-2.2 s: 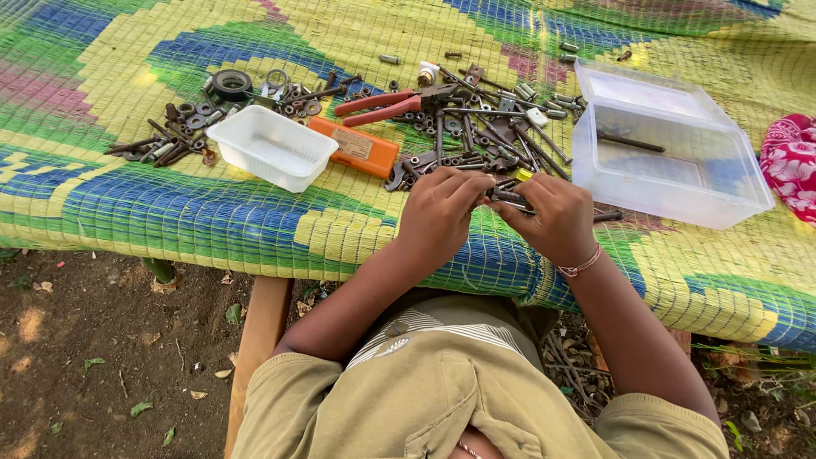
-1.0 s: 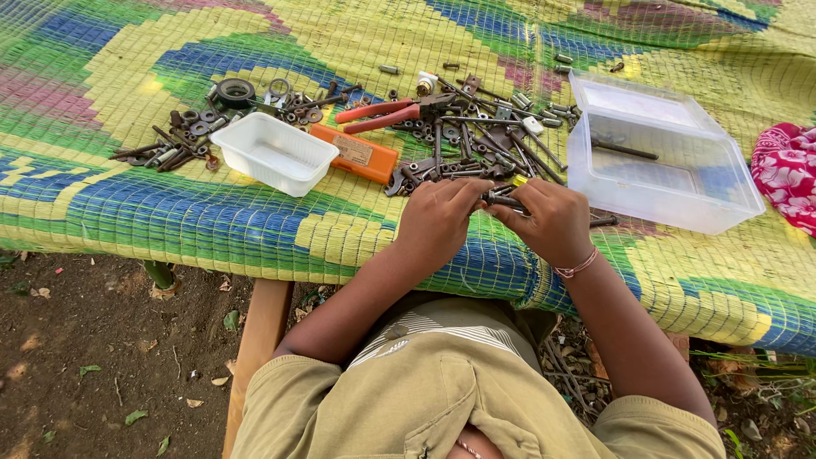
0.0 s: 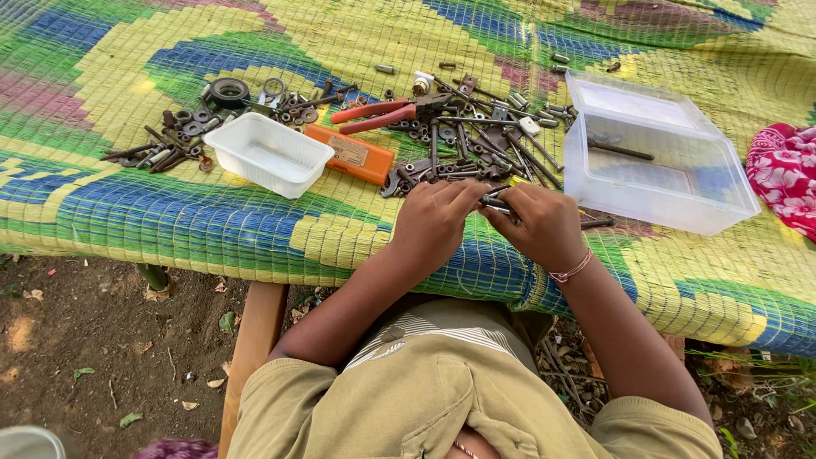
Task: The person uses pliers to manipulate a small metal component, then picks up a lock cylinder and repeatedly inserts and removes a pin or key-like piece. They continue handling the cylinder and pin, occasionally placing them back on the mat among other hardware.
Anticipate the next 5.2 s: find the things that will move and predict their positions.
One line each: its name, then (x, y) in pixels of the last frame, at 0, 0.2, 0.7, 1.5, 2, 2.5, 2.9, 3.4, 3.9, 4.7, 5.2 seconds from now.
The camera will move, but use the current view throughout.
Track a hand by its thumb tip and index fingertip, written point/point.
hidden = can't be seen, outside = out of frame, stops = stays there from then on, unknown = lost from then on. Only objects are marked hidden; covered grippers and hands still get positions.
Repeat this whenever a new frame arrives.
left hand: (463, 208)/(484, 188) (467, 207)/(485, 189) (467, 209)/(486, 189) (468, 209)/(486, 188) (476, 205)/(482, 190) (475, 205)/(477, 194) (478, 207)/(481, 198) stops

